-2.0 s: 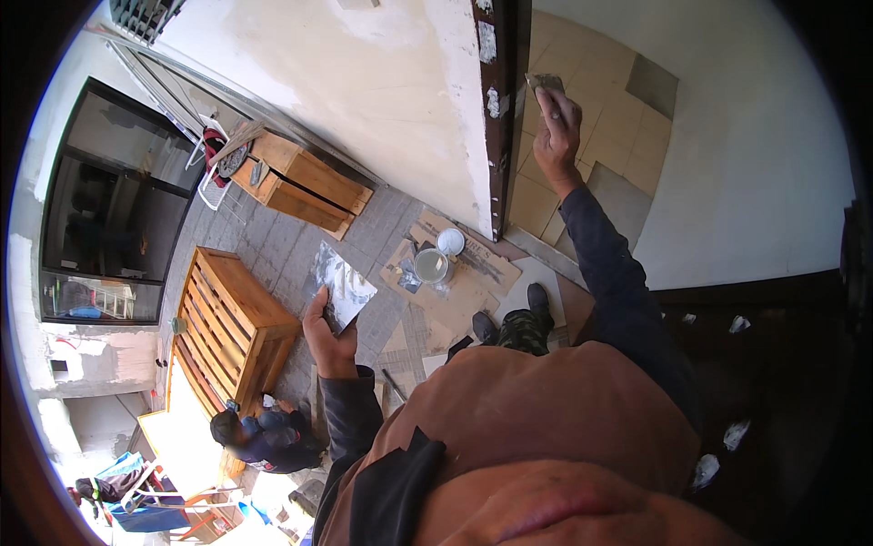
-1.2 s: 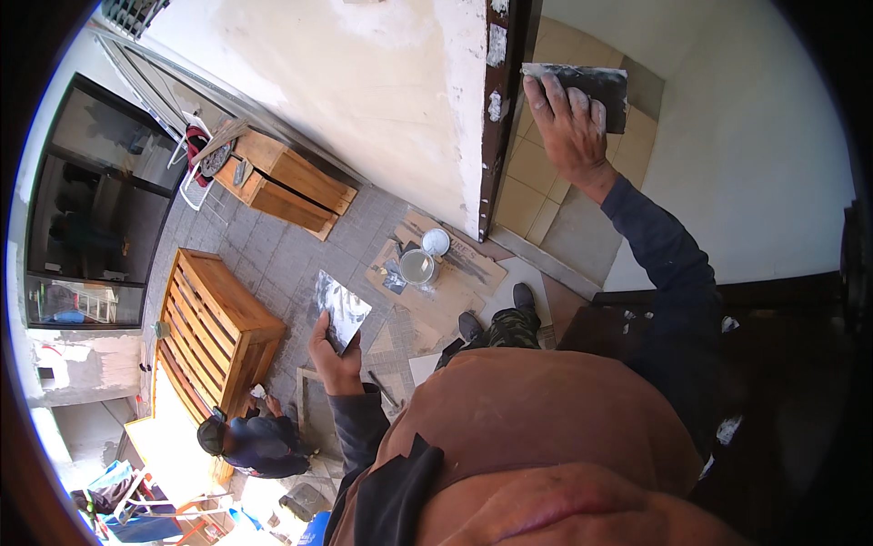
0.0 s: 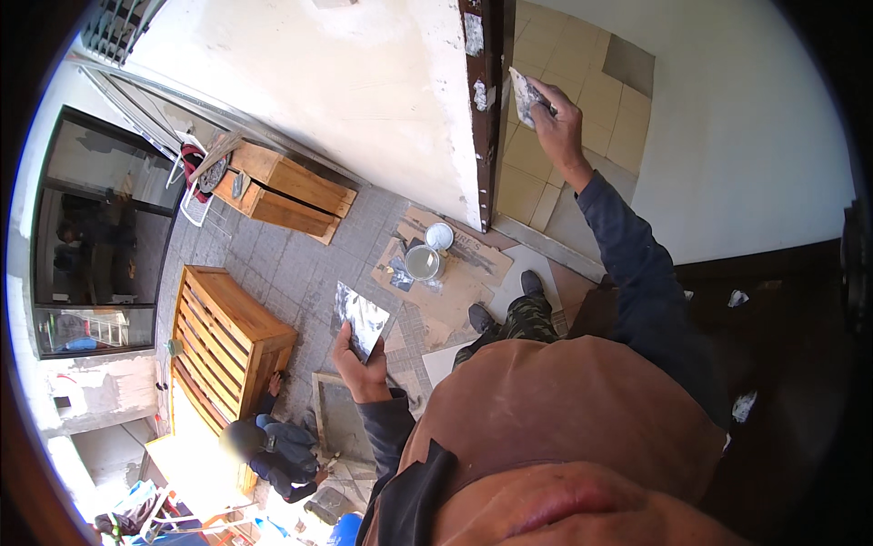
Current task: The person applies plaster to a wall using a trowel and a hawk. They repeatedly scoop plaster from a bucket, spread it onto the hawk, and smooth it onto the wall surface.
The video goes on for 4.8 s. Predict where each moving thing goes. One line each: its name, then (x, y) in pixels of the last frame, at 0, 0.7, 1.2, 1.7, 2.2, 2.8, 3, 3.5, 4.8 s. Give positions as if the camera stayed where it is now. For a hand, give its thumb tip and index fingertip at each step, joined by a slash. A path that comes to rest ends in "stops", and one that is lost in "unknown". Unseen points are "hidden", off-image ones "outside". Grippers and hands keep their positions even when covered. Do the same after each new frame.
metal putty blade loaded with plaster: (362, 321) (357, 321) (357, 321) (374, 318) (373, 324) (373, 319) (377, 318) (375, 320) (383, 267)
dark smeared metal putty scraper: (529, 98) (513, 94) (513, 103) (559, 69) (540, 88) (556, 85) (560, 76) (557, 82) (499, 227)
left hand: (344, 326)/(348, 318) (344, 325)/(349, 319) (344, 326)/(347, 320) (358, 324)/(363, 316) (358, 329)/(363, 324) (356, 325)/(361, 317) (359, 323)/(364, 315) (359, 325)/(364, 318) (362, 275)/(369, 258)
right hand: (541, 102)/(531, 77) (521, 73)/(516, 78) (525, 74)/(516, 69) (528, 94)/(511, 62) (533, 107)/(524, 77) (522, 98)/(511, 69) (514, 98)/(508, 69) (521, 106)/(514, 81) (506, 247)/(485, 236)

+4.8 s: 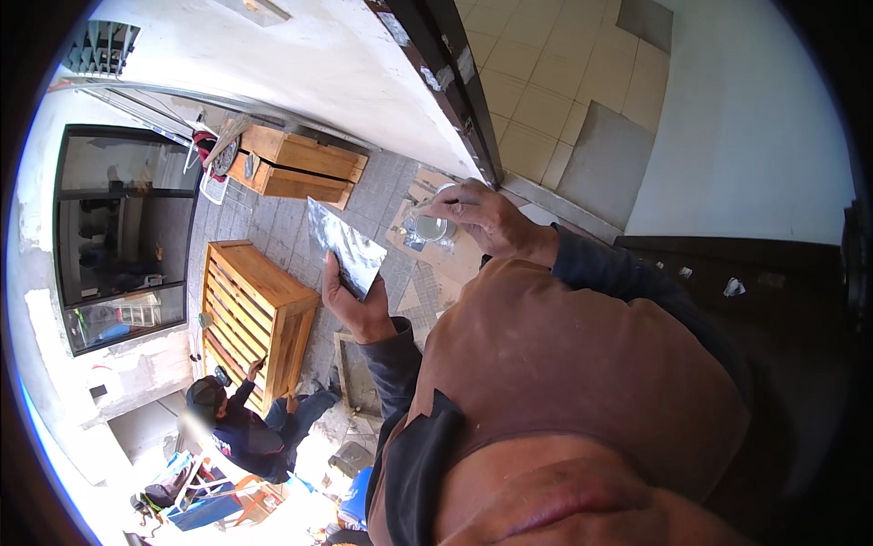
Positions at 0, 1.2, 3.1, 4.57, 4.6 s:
metal putty blade loaded with plaster: (346, 248) (281, 297) (334, 276) (371, 208) (375, 208)
dark smeared metal putty scraper: (443, 207) (457, 309) (469, 308) hidden hidden
left hand: (327, 257)/(334, 241) (265, 297)/(274, 283) (311, 270)/(328, 262) (356, 209)/(379, 195) (360, 206)/(384, 193)
right hand: (453, 225)/(427, 218) (461, 293)/(461, 284) (473, 291)/(471, 289) (486, 250)/(485, 235) (487, 253)/(488, 234)

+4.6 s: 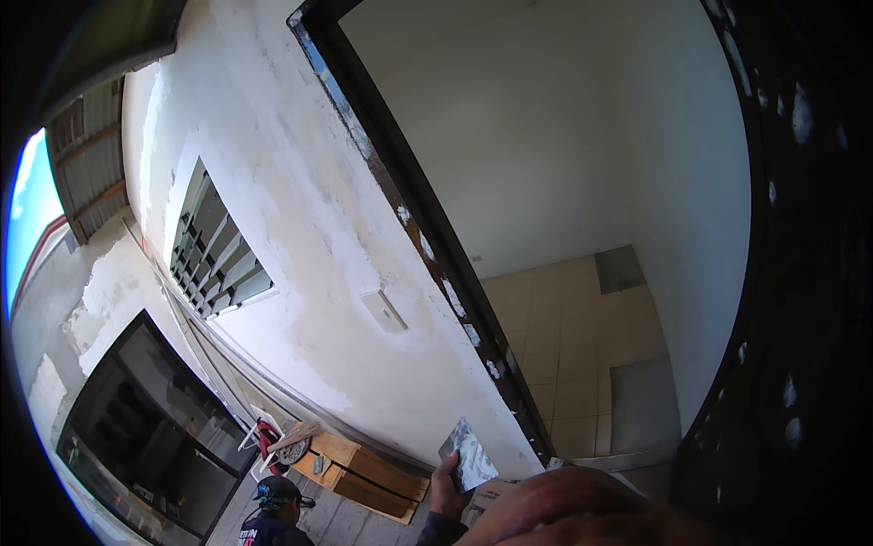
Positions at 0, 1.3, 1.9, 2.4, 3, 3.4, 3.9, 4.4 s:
metal putty blade loaded with plaster: (468, 456) (455, 450) (415, 457) (406, 481) (460, 512) (454, 463) (394, 451) (386, 478)
dark smeared metal putty scraper: hidden (543, 259) (348, 48) (438, 135) (459, 184) (460, 226) (467, 383) (410, 427)
left hand: (457, 454)/(473, 446) (441, 450)/(454, 438) (405, 461)/(413, 451) (401, 489)/(401, 477) (458, 521)/(457, 510) (452, 468)/(453, 461) (380, 464)/(378, 452) (371, 483)/(371, 478)
right hand: (561, 483)/(557, 473) (529, 205)/(507, 223) (327, 10)/(322, 38) (437, 83)/(397, 108) (448, 127)/(434, 167) (439, 186)/(429, 216) (464, 373)/(457, 371) (431, 420)/(415, 435)

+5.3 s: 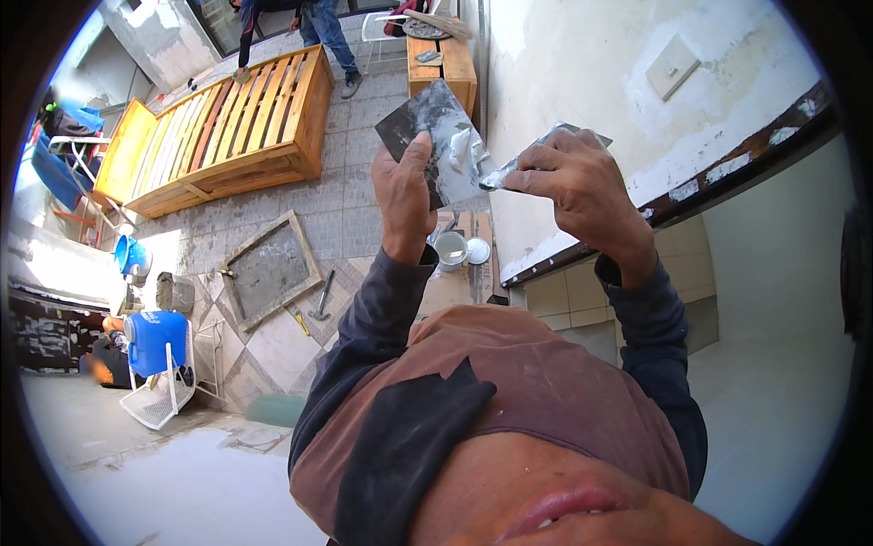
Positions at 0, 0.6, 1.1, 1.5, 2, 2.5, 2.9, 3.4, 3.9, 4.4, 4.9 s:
metal putty blade loaded with plaster: (436, 143) (431, 144) (457, 145) (466, 149) (482, 137) (541, 150) (548, 108) (525, 68) (520, 96) (511, 112) (510, 113)
dark smeared metal putty scraper: (543, 154) (557, 136) (558, 150) (591, 142) (590, 187) (651, 180) (664, 128) (801, 134) hidden hidden hidden
left hand: (420, 135)/(421, 122) (402, 139)/(410, 131) (430, 135)/(442, 128) (443, 137)/(453, 129) (461, 131)/(462, 115) (514, 146)/(518, 135) (521, 99)/(527, 89) (503, 59)/(505, 54) (508, 83)/(517, 76) (500, 127)/(502, 110) (493, 117)/(502, 117)
right hand: (551, 176)/(516, 176) (581, 168)/(542, 155) (593, 167)/(554, 163) (595, 179)/(561, 178) (619, 191)/(599, 185) (661, 195)/(654, 178) (667, 165)/(644, 150) (809, 156)/(812, 134) unknown

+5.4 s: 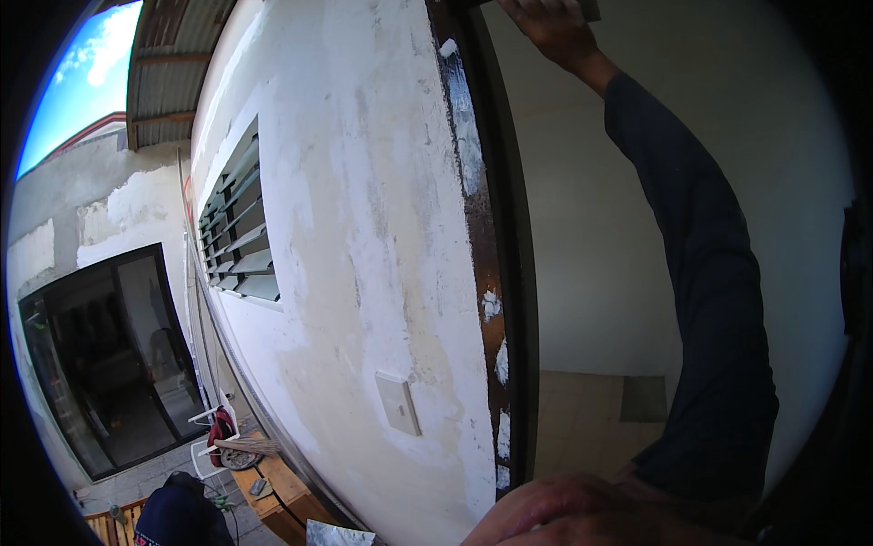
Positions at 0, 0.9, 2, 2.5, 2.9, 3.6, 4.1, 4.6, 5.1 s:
metal putty blade loaded with plaster: (340, 536) (332, 479) (387, 392) (359, 433) (347, 490) (320, 524) (314, 532) stops
dark smeared metal putty scraper: (576, 7) (536, 118) (512, 316) (529, 70) hidden hidden hidden hidden hidden
left hand: outside/(334, 540) (311, 494)/(315, 472) (346, 402)/(361, 383) (326, 441)/(336, 422) (318, 495)/(328, 478) (298, 534)/(302, 519) (288, 541)/(294, 528) stops
right hand: (523, 17)/outside (548, 99)/(519, 90) (524, 354)/(505, 381) (548, 42)/(540, 40) (468, 3)/(468, 2) outside outside outside (500, 1)/(503, 3)

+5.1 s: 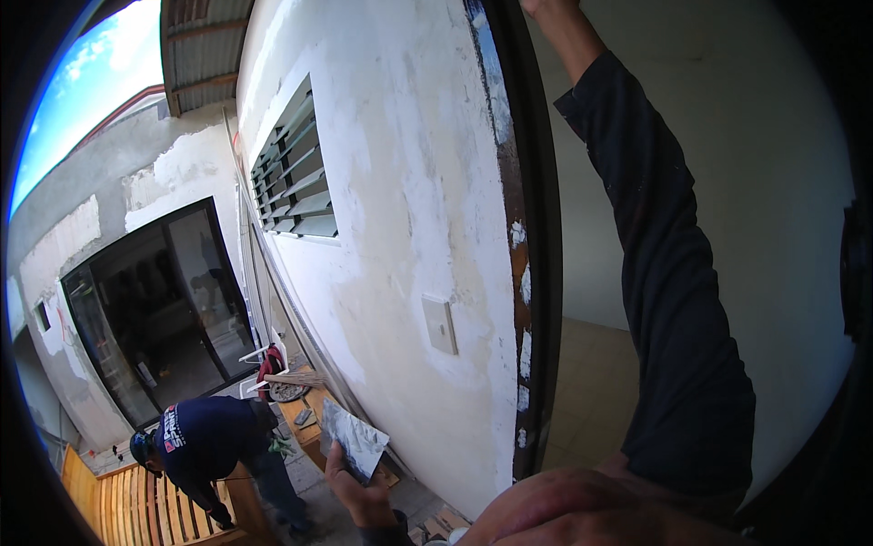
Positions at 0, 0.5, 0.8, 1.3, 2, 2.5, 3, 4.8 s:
metal putty blade loaded with plaster: (353, 440) (351, 438) (346, 424) (372, 445) (315, 508) (300, 526) (275, 540) outside
dark smeared metal putty scraper: hidden hidden (501, 76) (451, 394) (397, 463) (358, 490) (392, 512) (394, 287)
left hand: (332, 446)/(338, 432) (330, 445)/(335, 431) (323, 431)/(329, 414) (344, 454)/(348, 441) (299, 513)/(290, 499) (272, 533)/(274, 523) (256, 544)/(251, 531) outside/(255, 542)
right hand: outside outside (565, 48)/(548, 33) (471, 412)/(441, 419) (420, 487)/(399, 499) (380, 502)/(352, 507) (396, 497)/(380, 488) (414, 270)/(405, 229)

